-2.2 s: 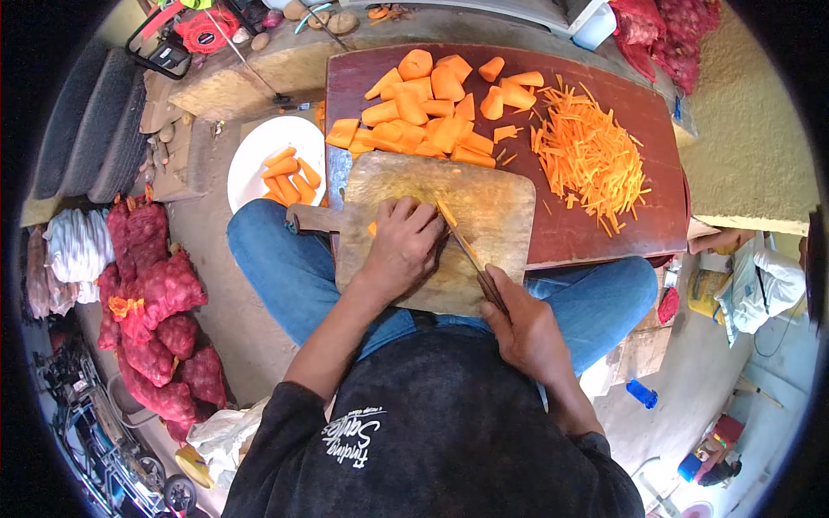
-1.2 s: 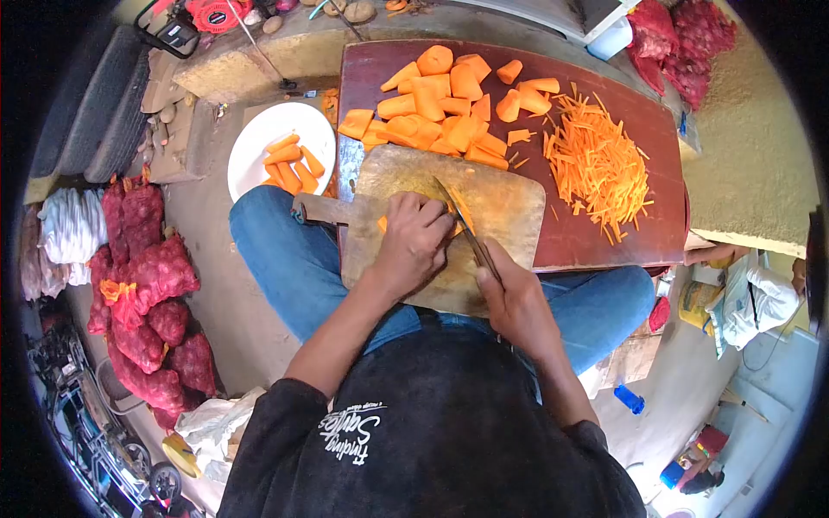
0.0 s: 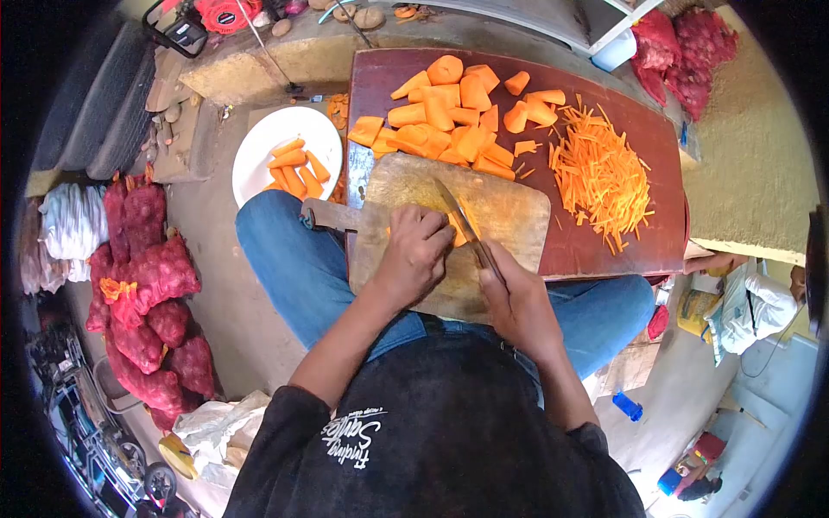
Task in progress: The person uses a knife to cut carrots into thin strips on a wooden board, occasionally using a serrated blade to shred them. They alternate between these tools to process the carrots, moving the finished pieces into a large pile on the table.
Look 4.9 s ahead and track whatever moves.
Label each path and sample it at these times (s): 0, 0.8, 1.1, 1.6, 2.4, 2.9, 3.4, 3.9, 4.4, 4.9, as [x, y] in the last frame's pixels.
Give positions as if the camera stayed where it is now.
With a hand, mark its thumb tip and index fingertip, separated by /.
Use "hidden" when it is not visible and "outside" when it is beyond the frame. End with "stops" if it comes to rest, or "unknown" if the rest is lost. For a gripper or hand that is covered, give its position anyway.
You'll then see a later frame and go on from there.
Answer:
kitchen knife with wooden handle: [471, 237] [469, 241] [467, 246] [462, 233] [454, 228] [459, 240] [474, 255] [561, 214] [588, 217] [478, 267]
flat carrot slice: [387, 232] hidden hidden hidden hidden hidden hidden [404, 244] [414, 248] [452, 237]
bunch of thin carrot strips: [470, 220] [470, 220] [470, 220] [470, 220] [470, 220] [470, 220] [470, 213] [567, 176] [562, 179] hidden
left hand: [445, 246]/[453, 233] [441, 247]/[447, 237] [441, 246]/[448, 234] [439, 247]/[446, 238] [438, 248]/[446, 236] [439, 248]/[444, 237] [439, 236]/[435, 230] [410, 258]/[403, 228] [408, 260]/[409, 239] [439, 247]/[443, 233]
right hand: [480, 273]/[481, 244] [480, 276]/[479, 248] [479, 279]/[477, 243] [473, 269]/[470, 238] [467, 261]/[465, 229] [471, 279]/[471, 244] [491, 280]/[490, 253] [567, 246]/[565, 223] [596, 230]/[589, 214] [493, 310]/[493, 279]

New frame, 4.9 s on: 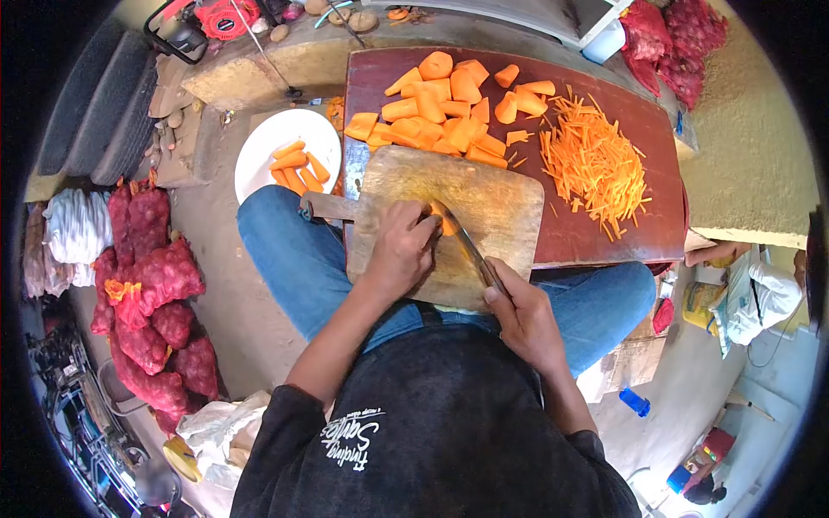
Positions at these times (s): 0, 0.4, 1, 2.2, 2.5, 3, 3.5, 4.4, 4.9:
kitchen knife with wooden handle: [471, 250] [461, 234] [447, 218] [451, 231] [447, 227] [440, 220] [450, 223] [563, 195] [564, 182]
left hand: [433, 234]/[437, 219] [428, 237]/[437, 221] [433, 236]/[436, 228] [428, 238]/[428, 234] [427, 239]/[428, 232] [428, 239]/[429, 232] [431, 236]/[428, 231] [417, 213]/[413, 208] [453, 200]/[456, 184]
right hand: [488, 292]/[487, 262] [478, 268]/[475, 237] [463, 253]/[460, 227] [464, 261]/[462, 232] [460, 258]/[457, 228] [454, 256]/[452, 225] [460, 248]/[457, 221] [575, 207]/[569, 195] [580, 197]/[566, 183]

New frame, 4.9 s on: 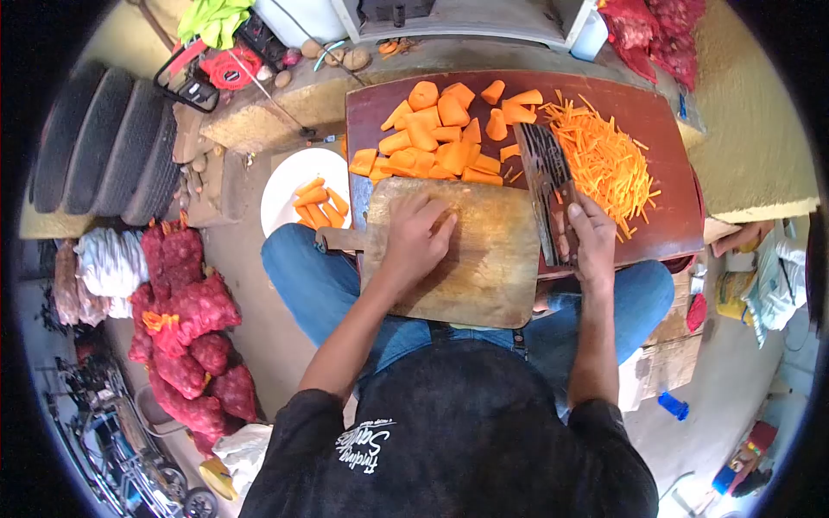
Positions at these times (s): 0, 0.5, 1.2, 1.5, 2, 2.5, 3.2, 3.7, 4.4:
kitchen knife with wooden handle: [554, 189] [562, 189] [487, 250] [473, 270] [453, 259] [448, 254] [448, 254] [449, 256] [564, 208]
left hand: [449, 222]/[449, 207] [470, 164]/[474, 158] [437, 255]/[440, 239] [440, 259]/[440, 247] [441, 267]/[442, 254] [436, 262]/[438, 248] [435, 262]/[436, 247] [435, 263]/[435, 252] [417, 238]/[412, 240]
right hand: [572, 202]/[558, 190] [581, 200]/[567, 188] [507, 280]/[505, 256] [496, 309]/[491, 279] [466, 297]/[467, 263] [462, 286]/[461, 257] [461, 285]/[458, 257] [463, 288]/[461, 264] [573, 222]/[568, 217]

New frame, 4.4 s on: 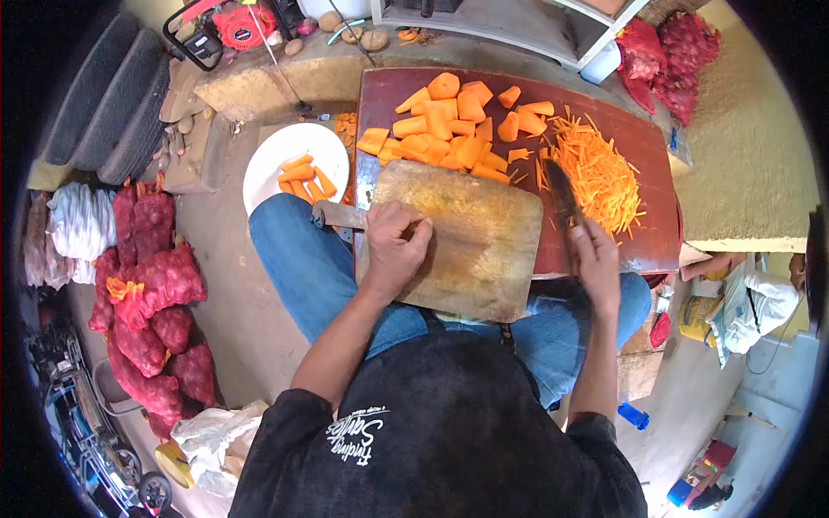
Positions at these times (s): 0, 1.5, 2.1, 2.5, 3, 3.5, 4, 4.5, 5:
kitchen knife with wooden handle: [566, 214] [485, 247] [475, 256] [465, 256] [462, 249] [459, 242] [481, 282] [468, 265] [469, 265]
thick carrot piece: hidden [445, 231] [445, 227] [437, 223] [442, 224] [438, 225] [462, 263] [434, 223] [434, 225]
left hand: [426, 223]/[421, 224] [449, 253]/[442, 222] [446, 250]/[442, 229] [448, 246]/[446, 231] [438, 248]/[440, 234] [442, 245]/[439, 224] [463, 283]/[460, 268] [442, 247]/[440, 237] [441, 250]/[440, 235]
right hand: [574, 227]/[568, 223] [493, 282]/[492, 257] [488, 298]/[492, 260] [478, 296]/[479, 259] [480, 283]/[476, 252] [480, 278]/[476, 247] [503, 322]/[502, 289] [486, 307]/[487, 272] [496, 312]/[494, 282]

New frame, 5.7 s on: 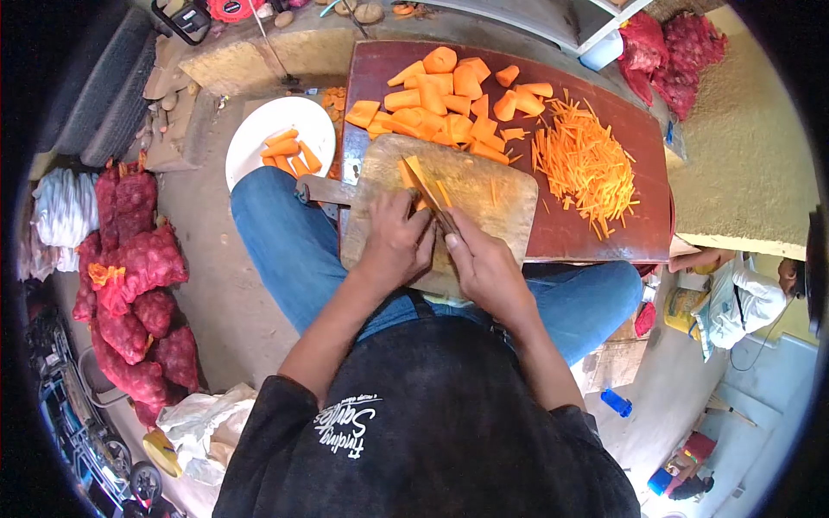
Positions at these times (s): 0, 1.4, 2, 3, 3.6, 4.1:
kitchen knife with wooden handle: [434, 210] [449, 234] [456, 248] [449, 238] [441, 230] [444, 230]
thick carrot piece: [421, 201] [438, 223] [439, 231] [439, 237] [440, 240] hidden
left hand: [429, 228]/[431, 213] [441, 254]/[448, 230] [429, 249]/[438, 234] [423, 254]/[434, 234] stops
right hand: [453, 241]/[450, 210] [469, 276]/[469, 240] [475, 283]/[474, 247] [468, 271]/[465, 238] [460, 270]/[455, 237] [464, 261]/[460, 231]

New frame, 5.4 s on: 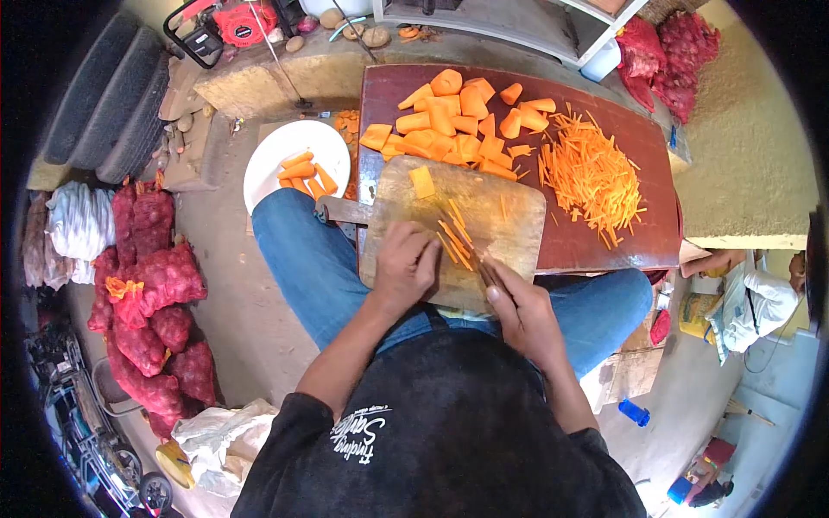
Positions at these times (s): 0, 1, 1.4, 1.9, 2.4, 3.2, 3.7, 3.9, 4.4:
kitchen knife with wooden handle: [474, 258] [571, 214] [566, 220] [561, 217] [538, 233] [476, 260] [464, 235] [468, 246] [465, 243]
rectangular carrot slice: [422, 181] [422, 181] [422, 181] [422, 181] [426, 188] [453, 223] [453, 228] [453, 231] [453, 236]
bunch of thin carrot strips: [456, 238] [576, 190] [575, 188] [572, 194] hidden hidden hidden hidden hidden
left hand: [436, 243]/[434, 241] [568, 201]/[573, 164] [571, 185]/[575, 146] [561, 179]/[565, 154] [427, 206]/[426, 180] [454, 251]/[458, 235] [455, 247]/[454, 231] stops
right hand: [488, 291]/[486, 259] [562, 244]/[577, 226] [561, 249]/[575, 233] [557, 249]/[571, 230] [541, 259]/[547, 239] [487, 300]/[495, 258] [477, 271]/[479, 235] [479, 283]/[481, 245] [476, 277]/[476, 241]

